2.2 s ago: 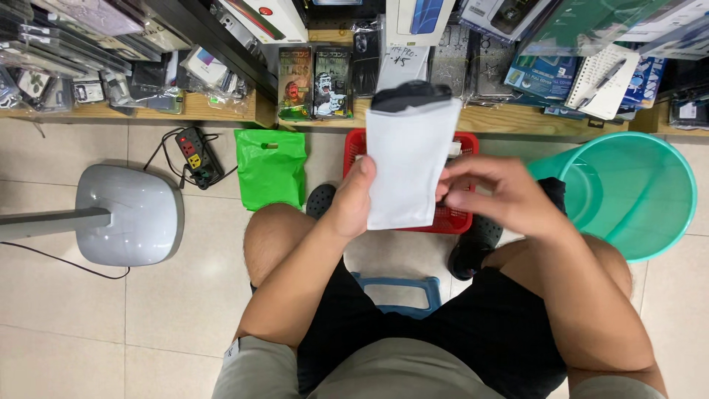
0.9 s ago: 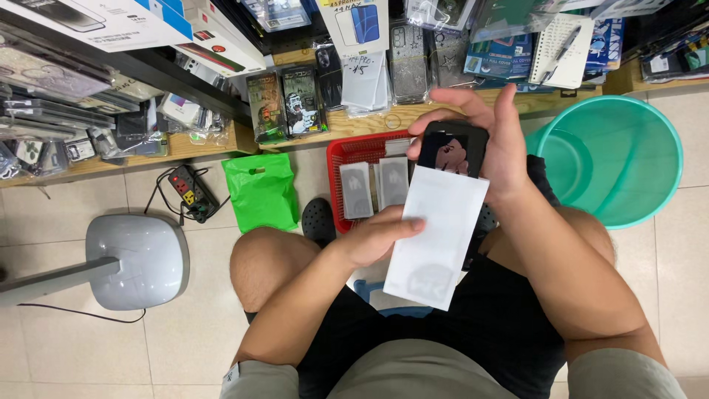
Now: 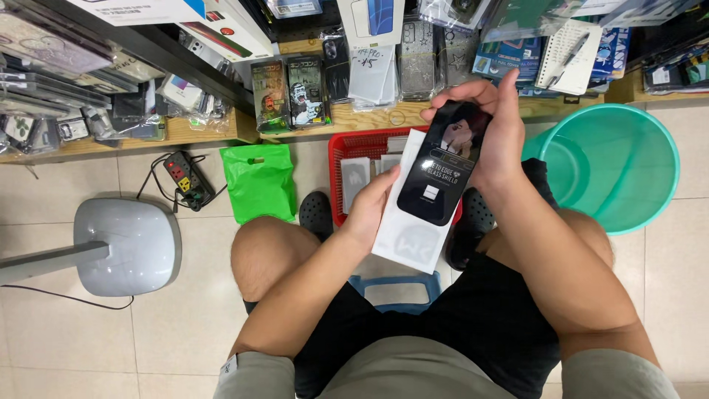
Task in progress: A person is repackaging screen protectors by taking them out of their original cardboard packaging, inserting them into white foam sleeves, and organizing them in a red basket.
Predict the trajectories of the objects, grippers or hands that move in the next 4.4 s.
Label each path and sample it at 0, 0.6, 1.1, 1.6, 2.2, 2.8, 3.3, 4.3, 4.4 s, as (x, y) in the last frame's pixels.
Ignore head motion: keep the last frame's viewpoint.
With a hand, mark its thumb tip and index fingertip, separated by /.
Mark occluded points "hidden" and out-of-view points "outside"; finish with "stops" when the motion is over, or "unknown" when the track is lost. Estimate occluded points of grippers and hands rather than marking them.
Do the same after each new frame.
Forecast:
white foam sleeve: (412, 216) (414, 193) (394, 188) (374, 175) (387, 177) (389, 176) (360, 162) (382, 174) (387, 176)
black screen protector with gorilla print: (443, 163) (417, 181) (404, 180) (378, 162) (391, 169) (392, 169) (358, 156) (378, 165) (385, 169)
left hand: (398, 169)/(423, 169) (390, 171)/(444, 178) (377, 177)/(430, 173) (349, 157)/(399, 152) (352, 162)/(413, 158) (358, 158)/(397, 140) (319, 146)/(383, 140) (344, 147)/(399, 141) (350, 153)/(402, 143)
right hand: (513, 72)/(456, 99) (496, 120)/(441, 76) (438, 190)/(419, 121) (399, 238)/(369, 180) (429, 205)/(420, 135) (389, 228)/(366, 165) (376, 268)/(346, 221) (390, 257)/(356, 208) (392, 244)/(359, 193)

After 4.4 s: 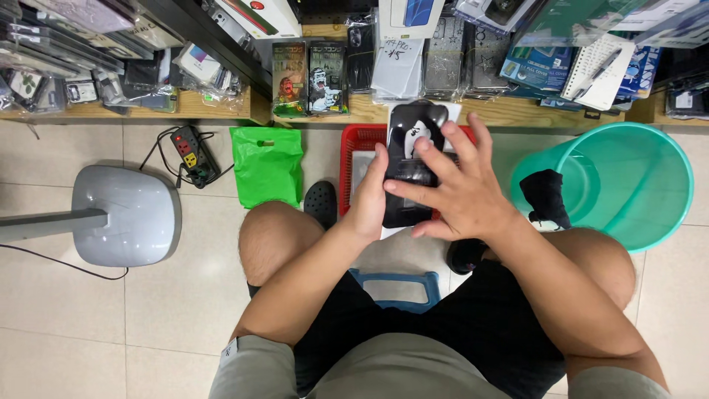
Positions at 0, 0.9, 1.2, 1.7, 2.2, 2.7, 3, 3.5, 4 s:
white foam sleeve: (414, 172) (433, 157) (431, 157) (421, 155) (393, 173) (374, 162) (369, 166) (375, 154) (397, 150)
black screen protector with gorilla print: (413, 164) (440, 174) (441, 168) (439, 157) (409, 159) (388, 145) (381, 142) (366, 135) (423, 144)
left hand: (380, 144)/(433, 140) (422, 178)/(448, 142) (417, 184)/(449, 155) (428, 171)/(426, 125) (390, 135)/(406, 117) (374, 124)/(380, 112) (360, 120)/(391, 124) (338, 119)/(394, 113) (396, 138)/(381, 110)
right hand: (415, 241)/(387, 186) (463, 186)/(450, 117) (480, 175)/(457, 110) (442, 210)/(433, 140) (410, 220)/(394, 164) (406, 251)/(382, 202) (402, 249)/(380, 206) (428, 236)/(410, 187) (424, 179)/(446, 111)

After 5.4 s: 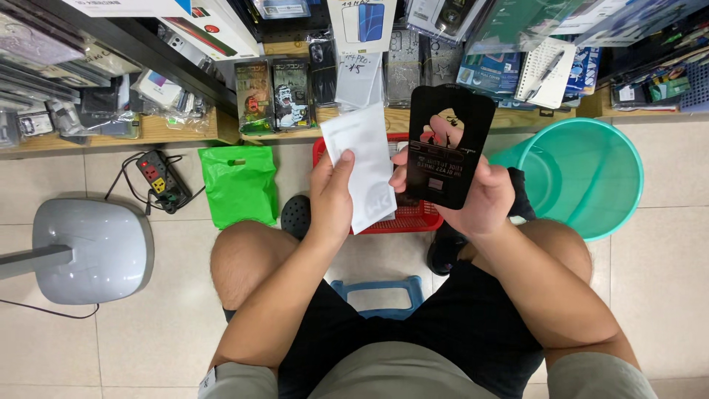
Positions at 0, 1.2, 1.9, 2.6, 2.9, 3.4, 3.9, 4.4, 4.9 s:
white foam sleeve: (361, 166) (359, 159) (337, 172) (328, 150) (324, 147) (331, 183) (308, 155) (329, 155) (324, 140)
black screen protector with gorilla print: (448, 146) (440, 155) (390, 170) (397, 164) (395, 158) (379, 146) (364, 151) (397, 146) (397, 144)
left hand: (354, 151)/(367, 145) (379, 207)/(364, 130) (392, 213)/(346, 158) (355, 192)/(337, 135) (356, 193)/(337, 128) (343, 157)/(332, 143) (356, 177)/(312, 144) (374, 195)/(334, 140) (365, 184)/(331, 132)
right hand: (488, 171)/(436, 120) (422, 204)/(449, 117) (407, 199)/(421, 105) (407, 197)/(435, 129) (417, 192)/(437, 119) (431, 150)/(414, 121) (425, 157)/(399, 115) (475, 135)/(446, 85) (443, 180)/(459, 89)

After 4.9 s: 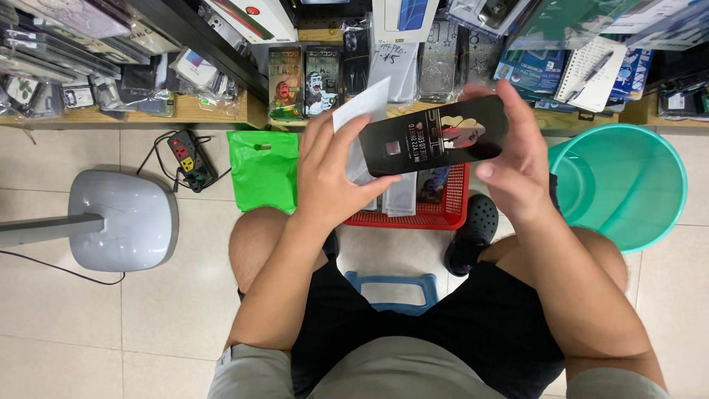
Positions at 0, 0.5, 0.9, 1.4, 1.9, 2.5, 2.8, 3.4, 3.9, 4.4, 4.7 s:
white foam sleeve: (358, 127) (398, 153) (399, 150) (399, 150) (398, 155) (423, 161) (413, 181) (405, 194) (387, 164) (377, 147) (390, 158)
black screen protector with gorilla print: (433, 136) (480, 143) (525, 126) (514, 129) (501, 129) (461, 135) (423, 141) hidden hidden hidden hidden
left hand: (396, 175)/(367, 120) (418, 199)/(404, 129) (390, 152)/(369, 117) (385, 154)/(392, 135) (387, 158)/(407, 144) (419, 168)/(421, 158) (420, 160)/(414, 153) (418, 162)/(409, 153) (378, 132)/(373, 131) (333, 109)/(325, 103) (331, 122)/(326, 112)
right hand: (478, 176)/(504, 83) (479, 190)/(540, 86) (587, 127)/(575, 65) (570, 119)/(557, 74) (547, 114)/(542, 84) (457, 139)/(506, 94) (442, 148)/(426, 129) (419, 161)/(415, 156) (404, 177)/(398, 173) (400, 172)/(396, 165) (411, 176)/(408, 174)

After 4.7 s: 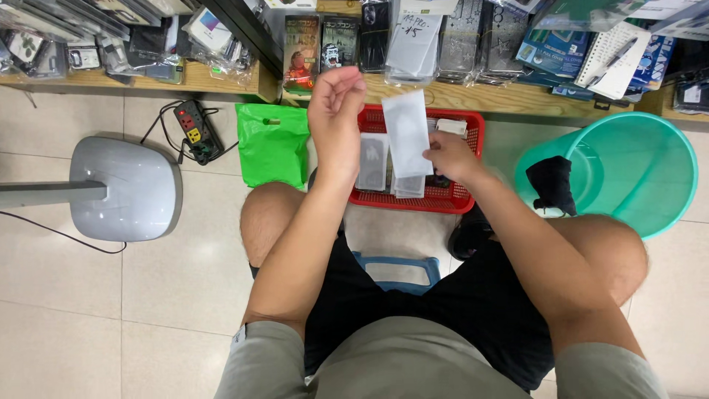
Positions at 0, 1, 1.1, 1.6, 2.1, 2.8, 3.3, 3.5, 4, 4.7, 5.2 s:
white foam sleeve: (408, 134) (415, 157) stops
white foam sleeve: (372, 162) (366, 151) (367, 154) (368, 154) (398, 70) (449, 106) (447, 97) (460, 92) (459, 97) (507, 150) (544, 179)
black screen protector with gorilla print: hidden hidden hidden hidden hidden hidden hidden hidden (432, 45) (485, 100) (523, 138)
left hand: (360, 86)/(355, 74) (331, 88)/(328, 78) (325, 86)/(322, 77) (324, 84)/(324, 74) (369, 47)/(387, 39) (392, 77)/(470, 91) (385, 71)/(471, 98) (415, 77)/(481, 112) (400, 86)/(476, 118) (437, 122)/(491, 161) (474, 158)/(508, 195)
right hand: (426, 154)/(423, 152) (354, 178)/(387, 160) (356, 178)/(391, 161) (376, 170)/(383, 171) (417, 107)/(411, 108) (430, 175)/(430, 172) (427, 183)/(429, 173) (432, 182)/(433, 165) (439, 182)/(431, 167) (533, 123)/(508, 103) (549, 115)/(548, 120)

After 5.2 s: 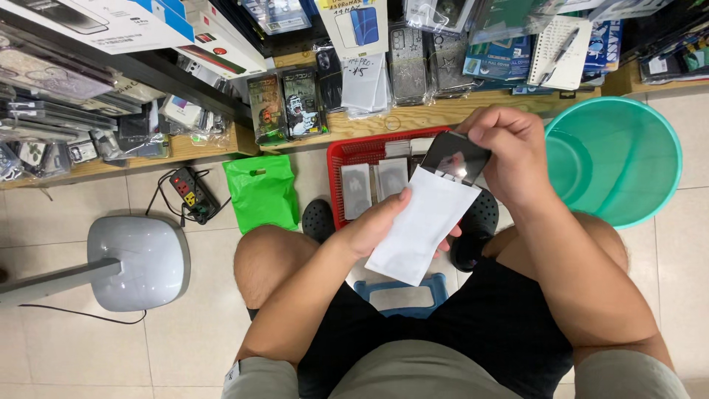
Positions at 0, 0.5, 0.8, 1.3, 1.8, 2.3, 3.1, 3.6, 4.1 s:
white foam sleeve: (423, 225) (434, 246) (423, 235) (429, 239) (435, 234) (443, 217) (400, 172) (386, 153) (394, 193)
black screen protector with gorilla print: (455, 161) (467, 157) (510, 130) (433, 185) (415, 197) (408, 204) (369, 184) (343, 174) (387, 196)
left hand: (410, 190)/(454, 218) (432, 231)/(449, 222) (429, 228)/(436, 192) (395, 179)/(427, 182) (383, 172)/(425, 179) (379, 172)/(437, 185) (330, 166)/(393, 166) (294, 155)/(365, 149) (366, 175)/(411, 176)
right hand: (472, 136)/(474, 140) (543, 97)/(453, 99) (620, 59)/(530, 51) (493, 103)/(420, 116) (462, 116)/(400, 135) (484, 127)/(404, 119) (386, 239)/(360, 187) (380, 278)/(349, 242) (389, 222)/(373, 163)

